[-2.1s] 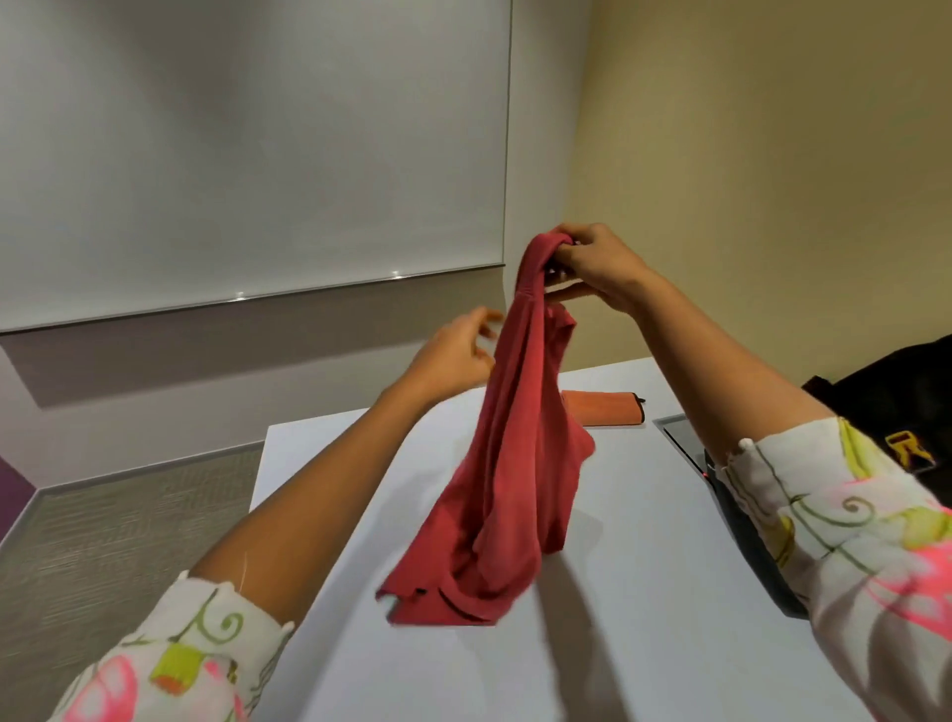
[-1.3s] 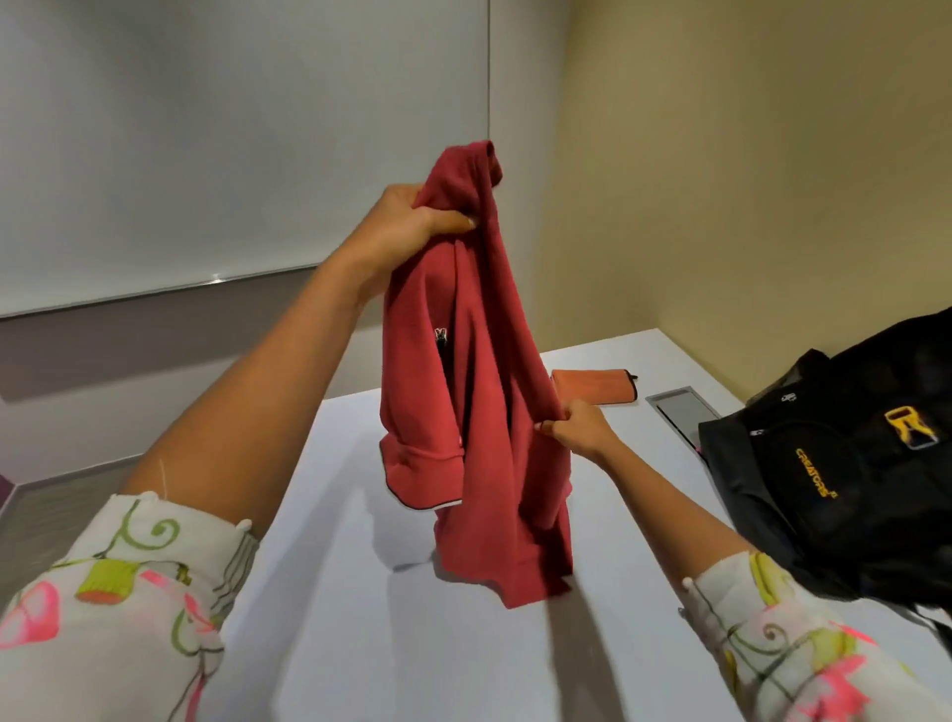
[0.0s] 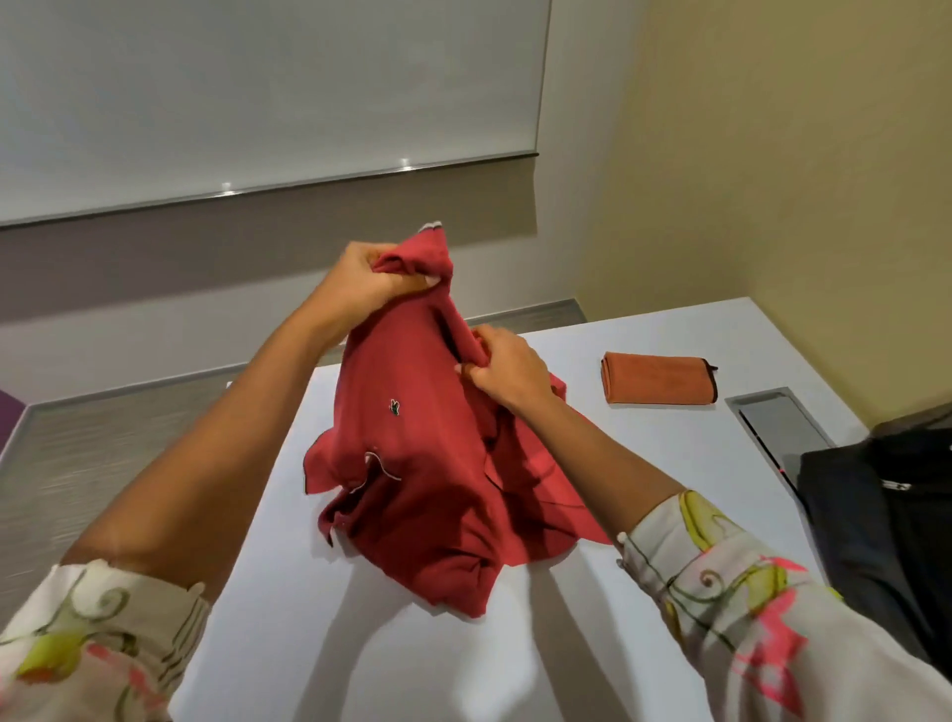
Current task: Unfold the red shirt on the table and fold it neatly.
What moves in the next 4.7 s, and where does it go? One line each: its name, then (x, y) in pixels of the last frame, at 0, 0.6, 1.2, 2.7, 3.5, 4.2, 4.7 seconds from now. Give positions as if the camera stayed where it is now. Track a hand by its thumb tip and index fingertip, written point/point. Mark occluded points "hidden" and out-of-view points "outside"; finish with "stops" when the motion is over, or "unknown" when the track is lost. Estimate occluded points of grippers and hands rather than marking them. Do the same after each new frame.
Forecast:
red polo shirt: (434, 447) (363, 370) (456, 545) (478, 691) (441, 686) outside (443, 717)
left hand: (431, 279)/(434, 262) (129, 86)/(138, 105) (490, 396)/(473, 374) (446, 393)/(490, 417) (464, 414)/(489, 418) (479, 477)/(503, 473) (464, 431)/(488, 457)
right hand: (469, 368)/(472, 343) (629, 347)/(616, 345) (500, 357)/(489, 345) (603, 321)/(616, 299) (476, 413)/(467, 385) (458, 476)/(421, 397) (474, 449)/(468, 443)

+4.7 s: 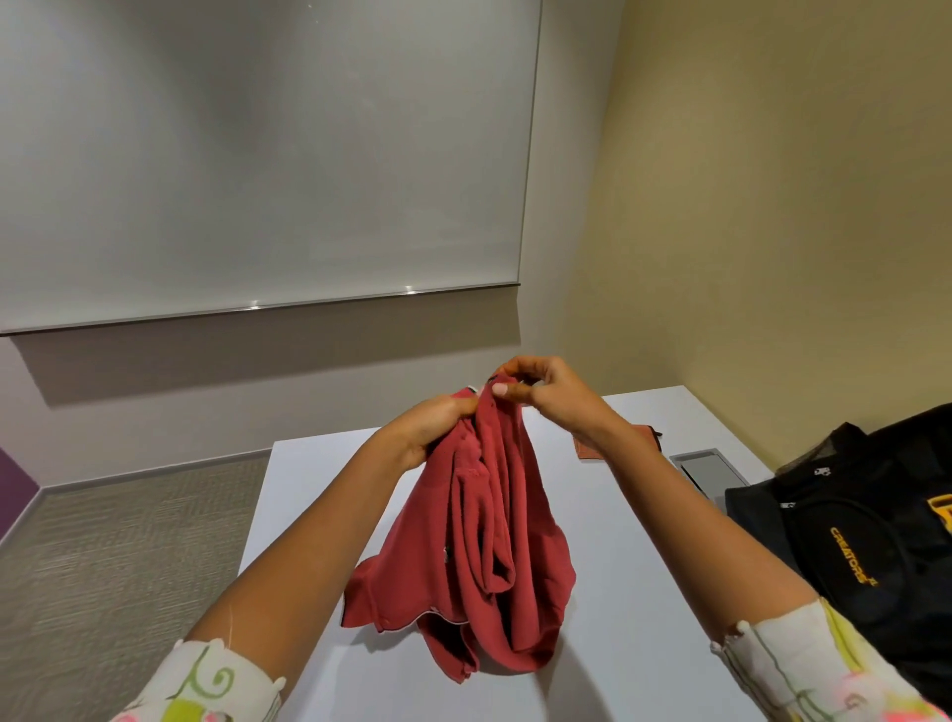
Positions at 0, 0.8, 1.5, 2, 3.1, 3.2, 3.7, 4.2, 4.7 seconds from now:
red polo shirt: (476, 543) (503, 434) (446, 388) (425, 313) (494, 604) (499, 602) (496, 600) stops
left hand: (486, 397)/(497, 413) (295, 419)/(258, 403) (254, 280)/(273, 284) (209, 249)/(210, 246) outside (285, 685)/(288, 712) (318, 608)/(324, 620) (272, 631)/(256, 640) (347, 686)/(344, 711)
right hand: (494, 392)/(491, 388) (758, 248)/(765, 249) (619, 265)/(616, 260) (640, 284)/(630, 276) (740, 663)/(747, 653) (725, 657)/(733, 649) (536, 630)/(558, 612) (539, 644)/(560, 612) (540, 658)/(560, 626)

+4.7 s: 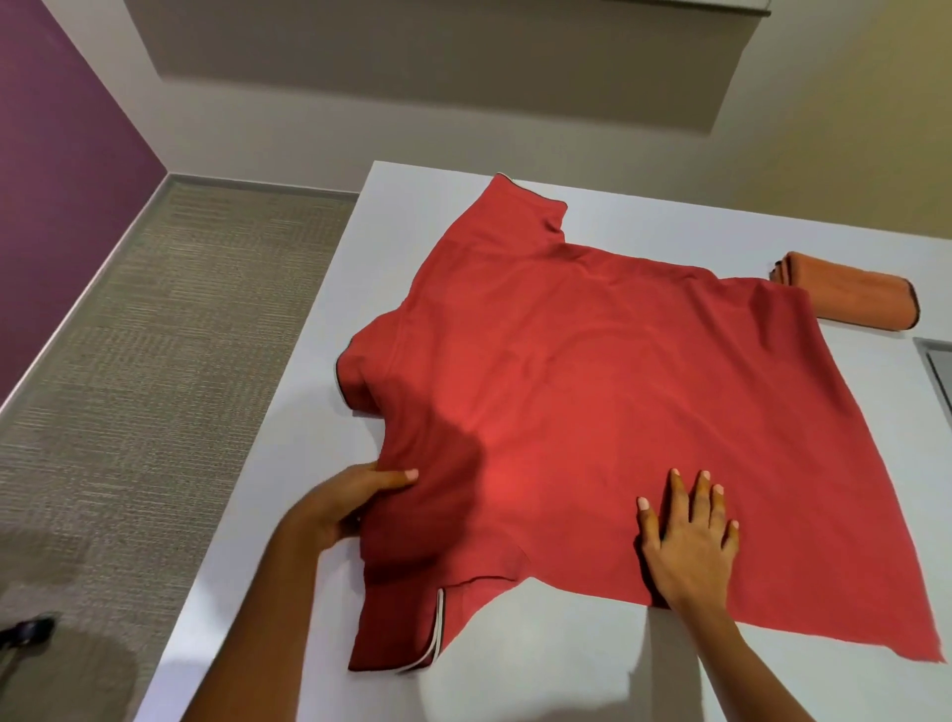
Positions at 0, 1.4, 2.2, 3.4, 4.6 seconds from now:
red polo shirt: (610, 424) (535, 407) (540, 364) (540, 376) (525, 395)
left hand: (418, 449)/(410, 466) (403, 353)/(384, 313) (477, 238)/(454, 209) (293, 317)/(253, 309) (418, 449)/(395, 409)
right hand: (647, 503)/(679, 478) (664, 345)/(684, 330) (681, 268)/(698, 253) (404, 426)/(401, 393) (740, 504)/(778, 484)

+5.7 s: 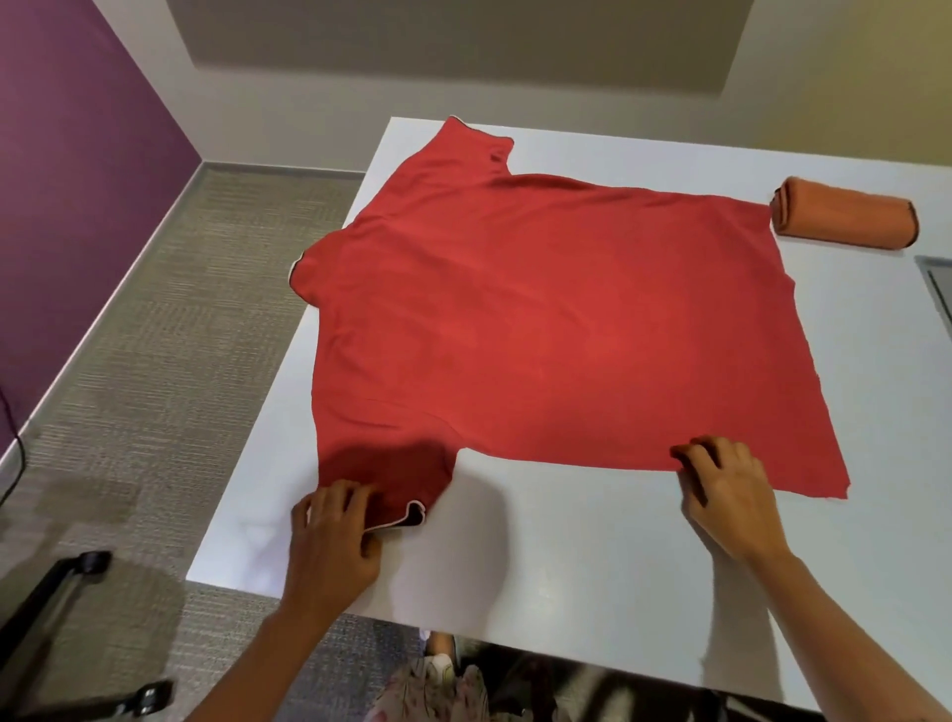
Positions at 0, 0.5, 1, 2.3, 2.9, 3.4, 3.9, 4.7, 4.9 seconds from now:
red polo shirt: (543, 327) (540, 317) (554, 265) (548, 260) (544, 262) (538, 278) (541, 286) (539, 317) (539, 313)
left hand: (365, 546)/(370, 501) (306, 436)/(314, 422) (336, 194)/(333, 186) (336, 288)/(339, 291) (344, 294)/(347, 306) (326, 324)/(318, 349) (314, 341)/(316, 354) (413, 352)/(387, 321) (423, 360)/(394, 319)
right hand: (693, 475)/(689, 457) (803, 449)/(790, 446) (814, 339)/(798, 331) (800, 338)/(804, 351) (788, 336)/(800, 327) (788, 364)/(809, 356) (815, 391)/(819, 378) (683, 354)/(725, 354) (661, 335)/(704, 334)

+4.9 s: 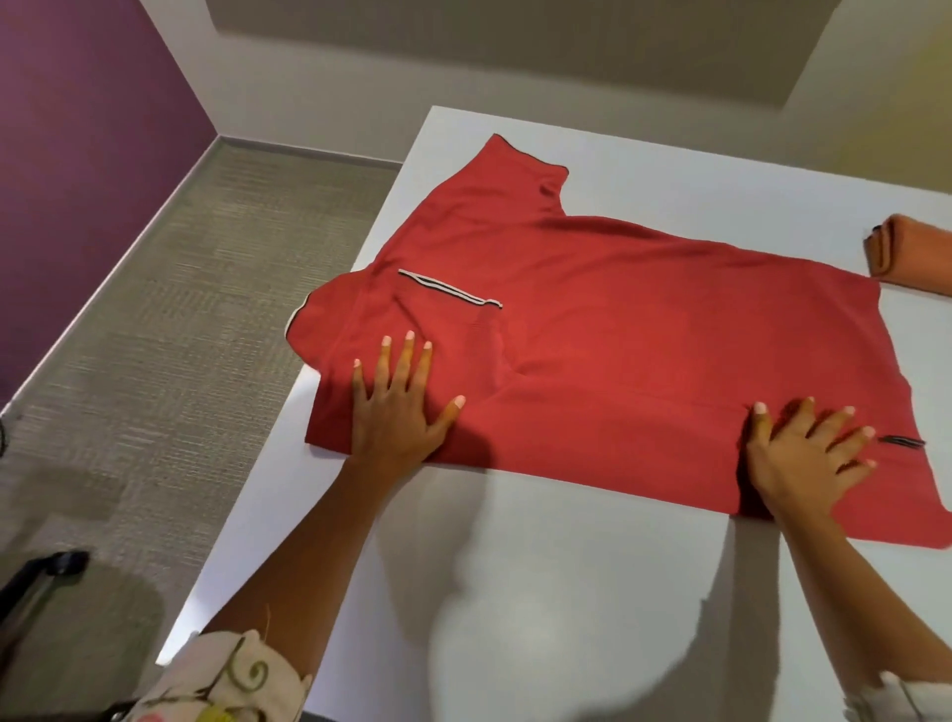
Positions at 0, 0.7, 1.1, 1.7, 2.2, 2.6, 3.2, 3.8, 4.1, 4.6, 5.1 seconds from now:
red polo shirt: (602, 357) (571, 347) (574, 352) (595, 357) (594, 363) (592, 363) (607, 369) (591, 368) (600, 376) (573, 407) (588, 391)
left hand: (460, 402)/(427, 348) (458, 402)/(412, 357) (312, 436)/(296, 376) (448, 348)/(441, 321) (547, 296)/(555, 261) (543, 233)/(577, 199) (510, 173)/(505, 170) (435, 239)/(444, 214) (427, 282)/(439, 280) (467, 343)/(451, 354) (441, 233)/(416, 259)
right hand: (750, 398)/(796, 397) (451, 333)/(439, 317) (436, 441)/(430, 418) (492, 338)/(490, 328) (671, 319)/(678, 297) (774, 285)/(772, 242) (811, 297)/(823, 279) (885, 357)/(879, 328) (913, 391)/(915, 359) outside (873, 334)/(877, 359)

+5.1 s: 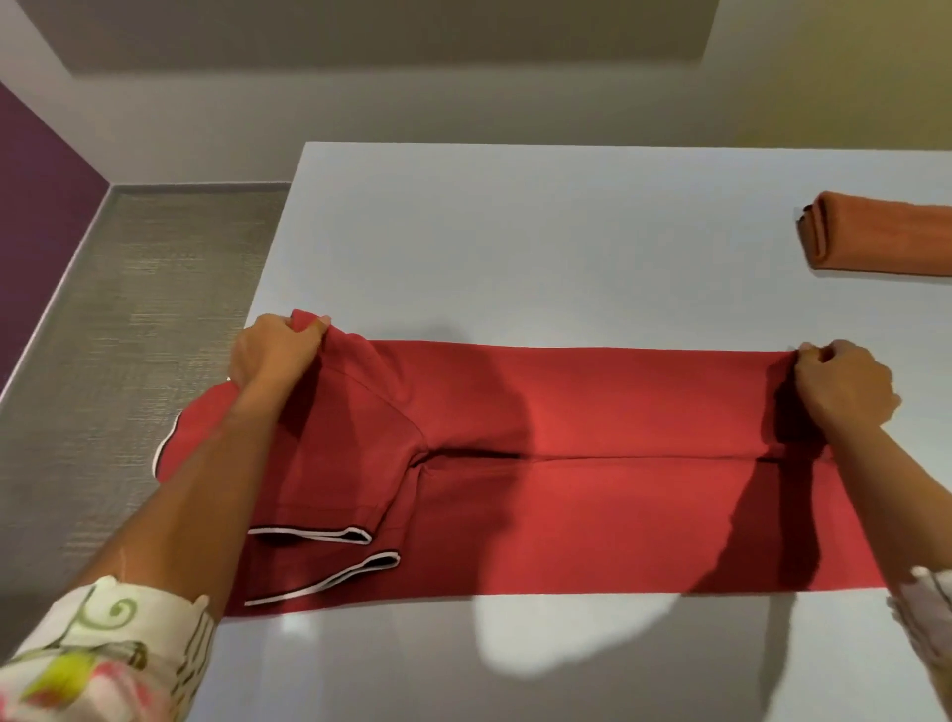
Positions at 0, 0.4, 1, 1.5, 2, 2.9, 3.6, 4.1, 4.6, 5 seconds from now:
left hand: (321, 314)/(302, 345) (284, 318)/(280, 313) (304, 364)/(264, 334) (278, 402)/(254, 343) (241, 437)/(286, 389) (280, 436)/(263, 453) (476, 424)/(476, 381) (686, 479)/(667, 411) (810, 482)/(788, 413) (741, 428)/(739, 369)
right hand: (817, 345)/(825, 366) (879, 341)/(881, 370) (569, 382)/(558, 355) (311, 530)/(312, 448) (323, 466)/(330, 455) (397, 365)/(389, 343) (511, 402)/(524, 367) (792, 412)/(825, 392) (831, 411)/(864, 438) (816, 416)/(811, 409)

